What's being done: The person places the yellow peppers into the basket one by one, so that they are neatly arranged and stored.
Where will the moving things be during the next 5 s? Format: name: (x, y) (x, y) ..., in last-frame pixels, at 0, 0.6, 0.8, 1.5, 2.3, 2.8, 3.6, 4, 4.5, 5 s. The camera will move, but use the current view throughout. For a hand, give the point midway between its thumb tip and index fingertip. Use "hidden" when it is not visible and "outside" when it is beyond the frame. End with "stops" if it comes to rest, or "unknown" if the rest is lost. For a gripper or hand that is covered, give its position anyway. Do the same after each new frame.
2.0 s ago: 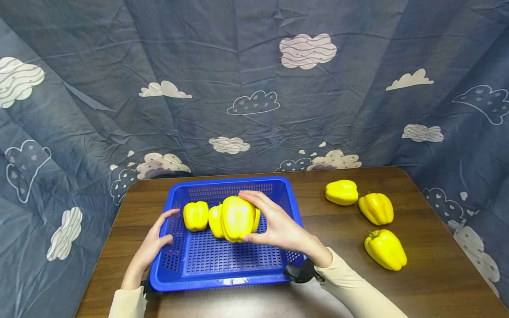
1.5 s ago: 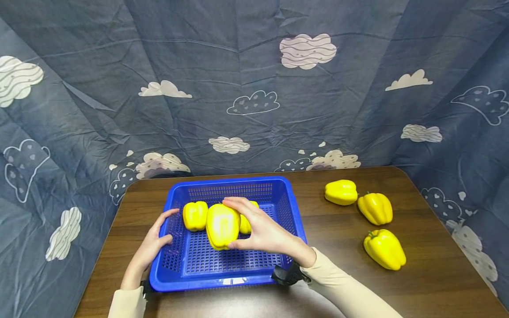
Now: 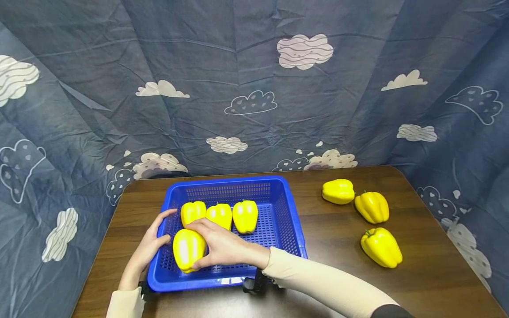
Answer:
right hand: (198, 244) (200, 251) (200, 251) (201, 251) (219, 238) (252, 233) (296, 228) (330, 228) (365, 234) (386, 240)

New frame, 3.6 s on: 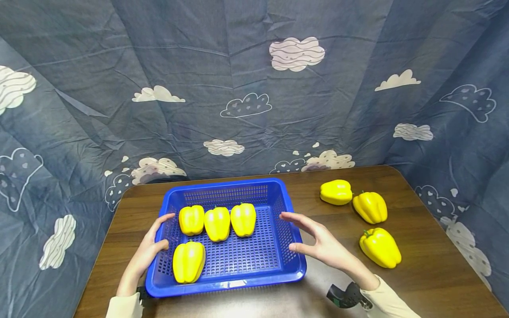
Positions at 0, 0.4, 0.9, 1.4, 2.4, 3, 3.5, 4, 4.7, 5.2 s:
yellow bell pepper: (381, 248) (381, 248) (381, 248) (381, 248) (378, 249) (378, 249) (376, 249) (373, 247) (333, 228) (299, 222)
right hand: (292, 228) (327, 228) (362, 233) (384, 239) (391, 245) (389, 243) (387, 240) (385, 239) (346, 220) (313, 214)

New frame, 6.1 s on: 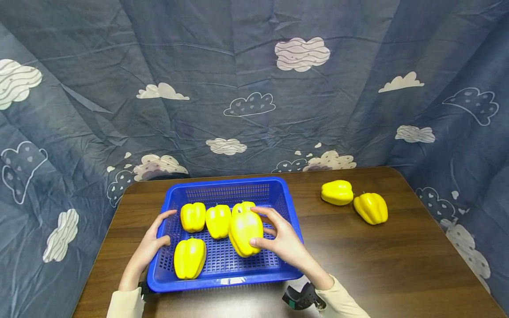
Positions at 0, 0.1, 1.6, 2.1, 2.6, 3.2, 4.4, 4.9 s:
yellow bell pepper: (246, 233) (241, 236) (219, 255) stops
right hand: (258, 223) (253, 226) (231, 246) (233, 245) (259, 229) (302, 216) (385, 205) (388, 205)

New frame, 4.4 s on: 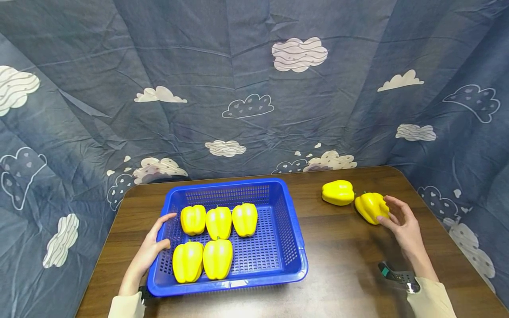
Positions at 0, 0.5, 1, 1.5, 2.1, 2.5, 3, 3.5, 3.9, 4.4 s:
yellow bell pepper: (371, 208) (372, 208) (366, 208) (367, 209) (367, 209) (355, 207) (328, 210) (302, 215) (276, 230) (254, 244)
right hand: (386, 205) (390, 204) (383, 206) (380, 204) (380, 204) (369, 203) (342, 205) (317, 210) (288, 223) (265, 236)

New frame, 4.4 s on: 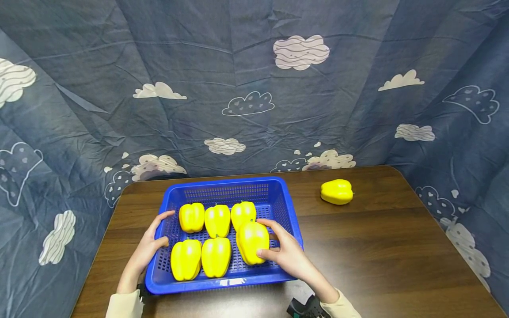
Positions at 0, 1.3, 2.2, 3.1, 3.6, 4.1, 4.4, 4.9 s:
yellow bell pepper: (253, 243) (245, 255) stops
right hand: (264, 235) (257, 245) (287, 220) (337, 201) (349, 197) (353, 194) (354, 190) (355, 188)

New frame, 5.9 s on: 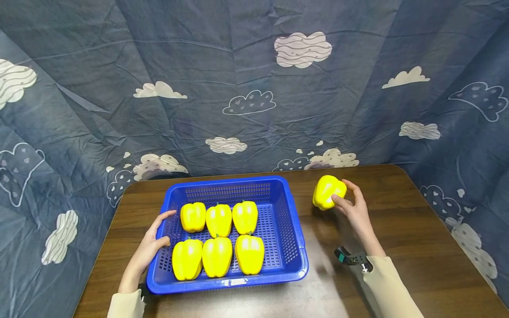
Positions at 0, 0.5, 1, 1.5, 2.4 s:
yellow bell pepper: (329, 193) (305, 198) (281, 207) (273, 214) (270, 231)
right hand: (344, 187) (320, 190) (294, 198) (285, 205) (280, 216)

